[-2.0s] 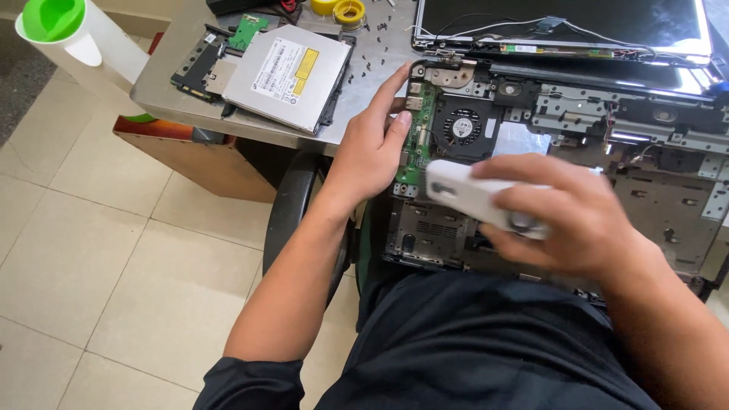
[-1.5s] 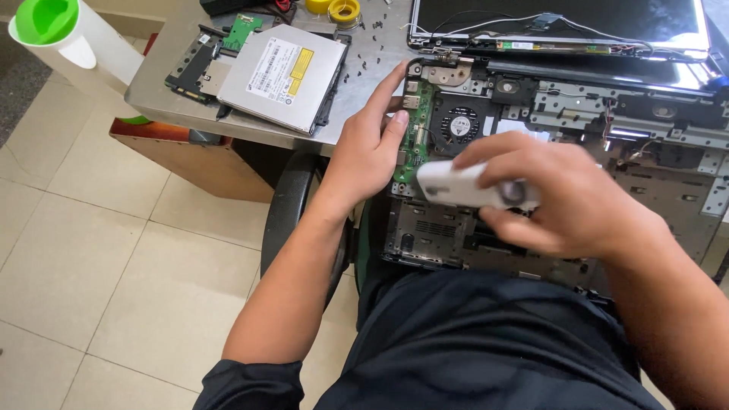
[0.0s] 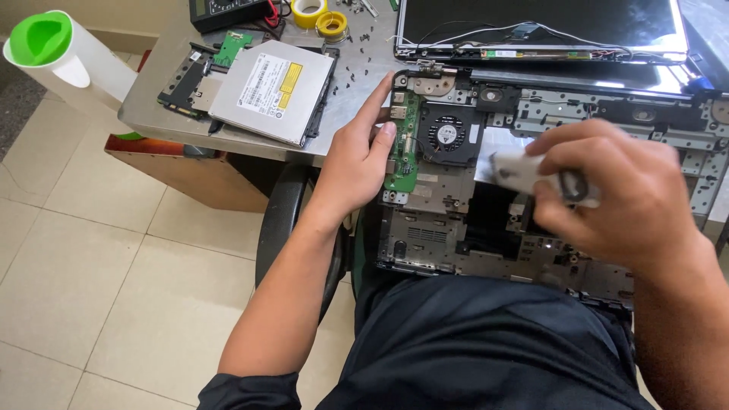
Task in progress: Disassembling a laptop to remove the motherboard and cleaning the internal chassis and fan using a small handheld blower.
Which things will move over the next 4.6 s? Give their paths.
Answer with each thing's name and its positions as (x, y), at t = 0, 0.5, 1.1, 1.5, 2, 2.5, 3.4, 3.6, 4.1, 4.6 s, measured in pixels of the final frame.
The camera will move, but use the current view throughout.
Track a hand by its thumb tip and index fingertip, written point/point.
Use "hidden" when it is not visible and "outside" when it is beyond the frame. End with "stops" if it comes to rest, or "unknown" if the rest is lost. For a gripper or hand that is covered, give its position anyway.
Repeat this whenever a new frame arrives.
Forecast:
white handheld cleaning brush: (538, 178) (575, 154) (536, 173) (545, 171) (528, 220) (545, 226) (475, 256) (566, 268) (606, 279) (629, 269)
open laptop bottom chassis: (549, 182) (560, 185) (563, 185) (564, 187) (564, 186) (563, 184) (547, 182) (548, 183) (561, 187) (554, 182)
right hand: (539, 181)/(550, 162) (594, 151)/(616, 133) (549, 205)/(575, 190) (560, 195)/(592, 178) (552, 234)/(565, 217) (561, 235)/(571, 215) (489, 272)/(488, 257) (570, 275)/(575, 259) (625, 289)/(626, 284) (647, 285)/(656, 276)

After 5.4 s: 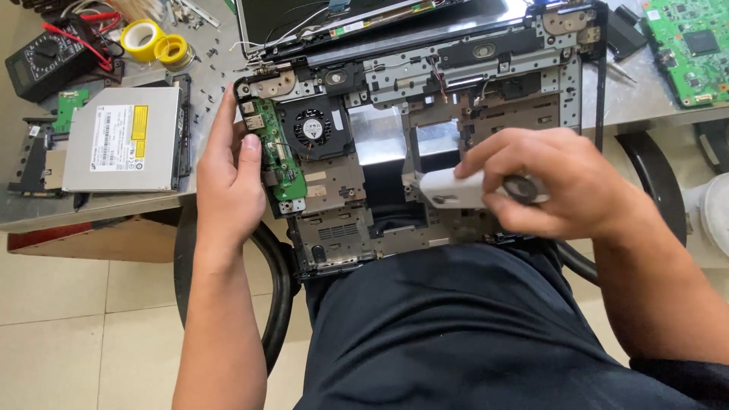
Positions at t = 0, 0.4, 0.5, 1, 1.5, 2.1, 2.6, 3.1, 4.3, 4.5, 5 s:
white handheld cleaning brush: (473, 189) (467, 162) (475, 148) (452, 120) (474, 112) (456, 117) (468, 132) (418, 152) (655, 2) outside outside
open laptop bottom chassis: (431, 148) (429, 147) (429, 146) (428, 148) (428, 147) (426, 150) (431, 151) (428, 153) (422, 164) (422, 160) (428, 165)
right hand: (493, 192)/(494, 178) (479, 166)/(485, 148) (488, 151)/(499, 131) (446, 125)/(484, 85) (480, 118)/(515, 88) (465, 120)/(498, 88) (492, 129)/(522, 101) (436, 174)/(460, 130) (677, 30)/outside outside outside

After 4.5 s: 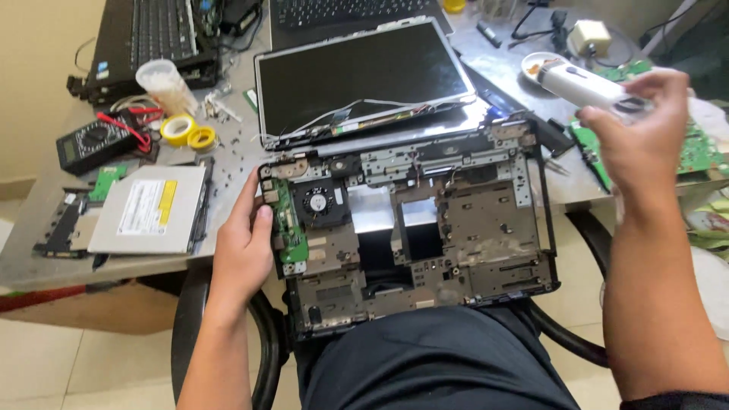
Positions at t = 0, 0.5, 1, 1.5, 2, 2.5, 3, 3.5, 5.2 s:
white handheld cleaning brush: (590, 90) (493, 61) (492, 71) stops
green screwdriver: hidden hidden hidden hidden (611, 110) (598, 132) (586, 138) (606, 127) hidden
left hand: (264, 209)/(256, 170) (268, 210)/(257, 173) (264, 206)/(252, 168) (268, 209)/(255, 173) (260, 210)/(245, 176) (262, 208)/(243, 178) (262, 208)/(244, 178) (264, 209)/(250, 175) (243, 243)/(230, 185)
right hand: (582, 111)/(630, 85) (495, 80)/(508, 63) (525, 131)/(526, 111) (542, 145)/(520, 123) (631, 100)/(639, 68) (600, 138)/(639, 119) (589, 140)/(624, 122) (629, 127)/(668, 116) unknown

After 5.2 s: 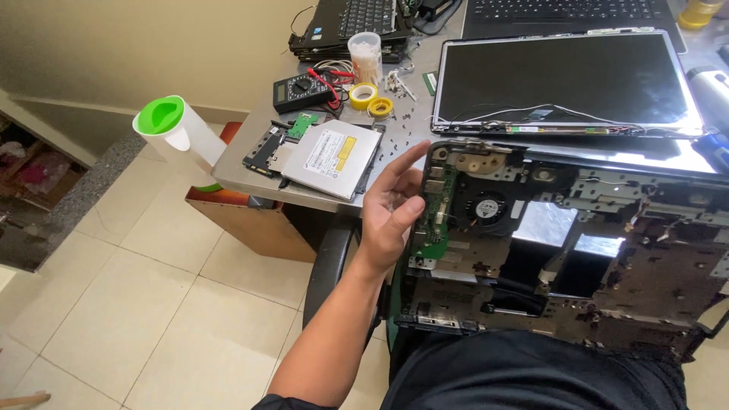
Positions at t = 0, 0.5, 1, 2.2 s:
open laptop bottom chassis: (575, 248) (567, 253) (555, 253) (553, 259)
green screwdriver: hidden hidden (648, 166) outside
left hand: (417, 199)/(417, 147) (420, 190)/(427, 152) (423, 180)/(416, 169) (418, 165)/(406, 160)

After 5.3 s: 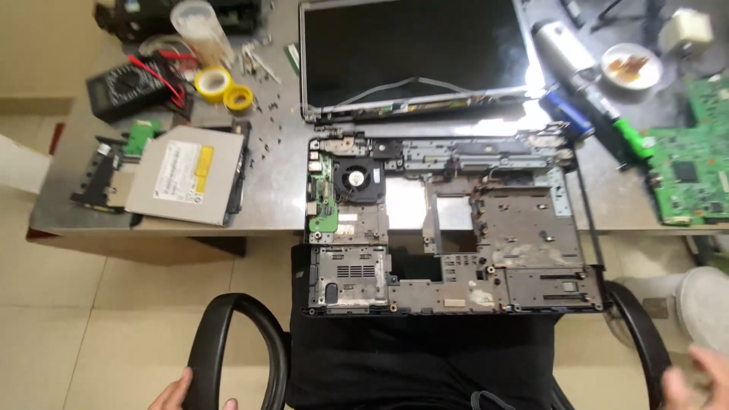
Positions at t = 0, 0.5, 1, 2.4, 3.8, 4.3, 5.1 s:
open laptop bottom chassis: (447, 223) (447, 223) (447, 223) (446, 222) (463, 231) (470, 228) (468, 225)
blue screwdriver: (569, 116) (569, 116) (666, 93) (319, 74) (321, 85) (317, 82) (319, 90)
left hand: (238, 399)/(187, 369) (227, 334)/(199, 301) (298, 157)/(304, 126) (320, 146)/(337, 140) (324, 134)/(334, 123) stops
right hand: (671, 370)/(689, 348) (570, 135)/(569, 110) (654, 91)/(680, 72) (321, 61)/(311, 12) (305, 35)/(306, 1) (315, 25)/(290, 8) (303, 41)/(302, 11)

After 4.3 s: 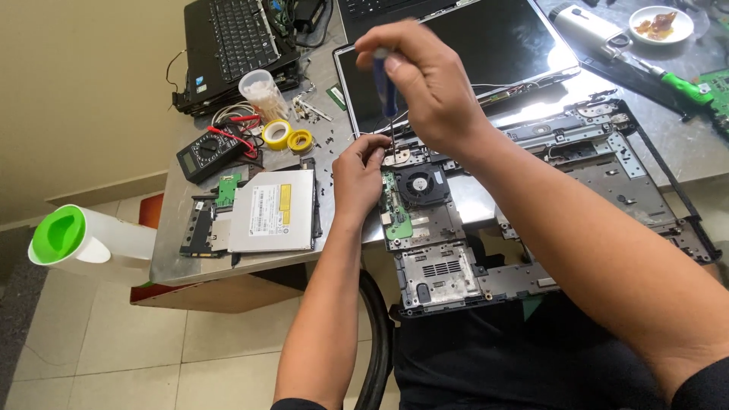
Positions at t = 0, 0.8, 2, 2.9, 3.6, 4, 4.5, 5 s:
blue screwdriver: (387, 98) (392, 102) (388, 99) (388, 97) (389, 93) (397, 84) (434, 70) (478, 52)
right hand: (382, 53)/(359, 46) (376, 67)/(372, 46) (379, 63)/(371, 37) (376, 52)/(366, 32) (380, 55)/(375, 5) (398, 54)/(392, 6) (451, 36)/outside (509, 14)/outside

